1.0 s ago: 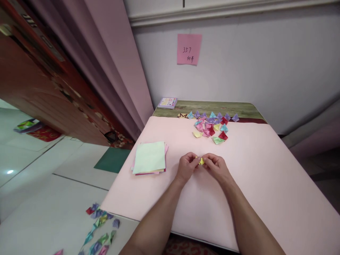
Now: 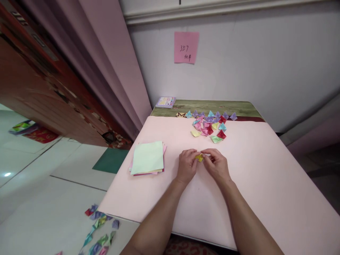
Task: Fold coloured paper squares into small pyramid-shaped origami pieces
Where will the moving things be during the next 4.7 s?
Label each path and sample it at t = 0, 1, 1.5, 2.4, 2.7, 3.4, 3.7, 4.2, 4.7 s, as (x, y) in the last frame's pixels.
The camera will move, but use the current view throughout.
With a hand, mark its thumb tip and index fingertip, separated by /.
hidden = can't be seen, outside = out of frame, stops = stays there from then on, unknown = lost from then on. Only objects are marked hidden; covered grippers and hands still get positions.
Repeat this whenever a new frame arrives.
yellow origami piece: (200, 159) (199, 159) (200, 158) (199, 156) (199, 158) (198, 157) (196, 157) (201, 159) (195, 151)
left hand: (197, 159)/(202, 154) (194, 161)/(196, 158) (194, 160)/(197, 159) (194, 159)/(196, 152) (194, 161)/(200, 155) (191, 156)/(194, 152) (191, 155)/(193, 152) (194, 155)/(197, 155) (194, 147)/(194, 148)
right hand: (205, 155)/(202, 153) (206, 158)/(204, 157) (204, 161)/(201, 157) (203, 160)/(200, 156) (205, 159)/(200, 157) (203, 159)/(201, 153) (202, 160)/(199, 157) (199, 160)/(198, 159) (198, 153)/(197, 156)

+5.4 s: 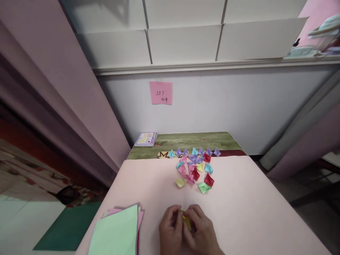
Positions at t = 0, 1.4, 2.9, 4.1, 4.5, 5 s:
yellow origami piece: (186, 221) (200, 174) (206, 182) stops
light green paper square: (115, 233) (115, 233) (116, 242) (139, 224) outside outside
left hand: (182, 212)/(182, 210) (180, 210)/(183, 208) outside outside outside outside/(149, 237)
right hand: (187, 222)/(183, 218) (207, 178)/(207, 179) outside outside/(213, 233) outside/(229, 226) outside

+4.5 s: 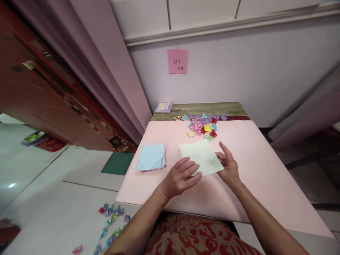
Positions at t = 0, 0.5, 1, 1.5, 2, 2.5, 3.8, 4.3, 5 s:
light green paper square: (201, 157) (206, 153) (206, 159) (192, 148) (185, 152) (191, 151) (200, 160) stops
left hand: (194, 177)/(202, 178) (186, 159)/(172, 139) (192, 151)/(199, 160) (190, 149)/(188, 146) (188, 153)/(186, 150) (192, 155)/(192, 152) (193, 153)/(192, 154) (202, 162)/(201, 162) (197, 160)/(196, 160)
right hand: (210, 162)/(217, 144) (217, 158)/(216, 155) (210, 162)/(207, 160) (211, 152)/(207, 149) (206, 159)/(203, 147) (204, 160)/(206, 159) (203, 164)/(203, 165) (201, 162)/(203, 155) (216, 156)/(212, 155)

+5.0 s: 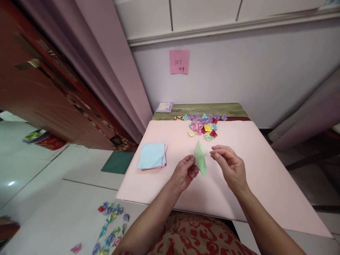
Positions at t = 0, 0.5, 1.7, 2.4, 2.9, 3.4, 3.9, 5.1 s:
left hand: (196, 158)/(196, 159) (199, 160)/(198, 163) (195, 152)/(196, 154) (202, 164)/(201, 166) (201, 159)/(202, 161) (202, 157)/(200, 156) (204, 158)/(203, 157) (201, 161)/(196, 146)
right hand: (215, 154)/(211, 153) (212, 155)/(208, 155) (200, 168)/(200, 159) (200, 160)/(202, 160) (203, 154)/(204, 152) (204, 156)/(204, 153) (204, 156)/(207, 142) (204, 160)/(204, 154)

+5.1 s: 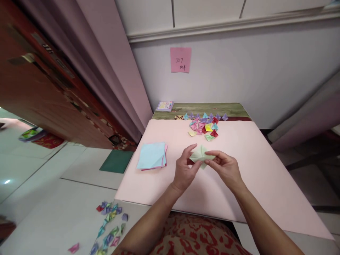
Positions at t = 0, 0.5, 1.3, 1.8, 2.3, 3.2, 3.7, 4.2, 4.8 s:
light green paper square: (201, 154) (202, 155) (201, 156) (203, 158) (208, 163) (205, 163) (200, 157) (199, 157) (197, 161)
left hand: (203, 162)/(198, 146) (199, 159)/(201, 156) (206, 159)/(199, 155) (204, 165)/(203, 153) (205, 164)/(205, 163) (204, 162)/(199, 162) (203, 159)/(199, 159) (200, 157)/(198, 160) (201, 167)/(197, 164)
right hand: (206, 161)/(206, 154) (206, 158)/(205, 156) (209, 159)/(206, 154) (205, 162)/(204, 162) (210, 163)/(212, 169) (206, 164)/(209, 165) (206, 158)/(203, 158) (203, 159)/(202, 154) (202, 166)/(201, 158)

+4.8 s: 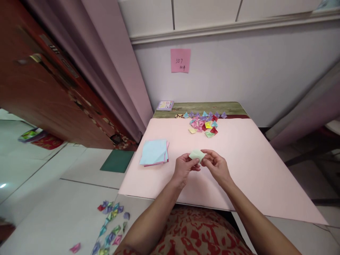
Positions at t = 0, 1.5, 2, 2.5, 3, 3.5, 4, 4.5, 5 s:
light green paper square: (198, 154) (198, 165) (196, 166) (197, 162) (197, 163) (198, 166) (197, 164) stops
left hand: (202, 159)/(198, 157) (198, 165)/(197, 164) (192, 162)/(189, 158) (196, 165)/(193, 163) (197, 165)/(197, 165) (196, 165)/(195, 164) (198, 167)/(195, 163) (198, 166)/(195, 166) (196, 165)/(196, 167)
right hand: (202, 158)/(202, 152) (199, 165)/(199, 164) (198, 165)/(199, 167) (200, 164)/(200, 164) (201, 164)/(200, 164) (199, 166)/(200, 166) (199, 166)/(199, 164) (200, 166)/(199, 166) (197, 168)/(198, 161)

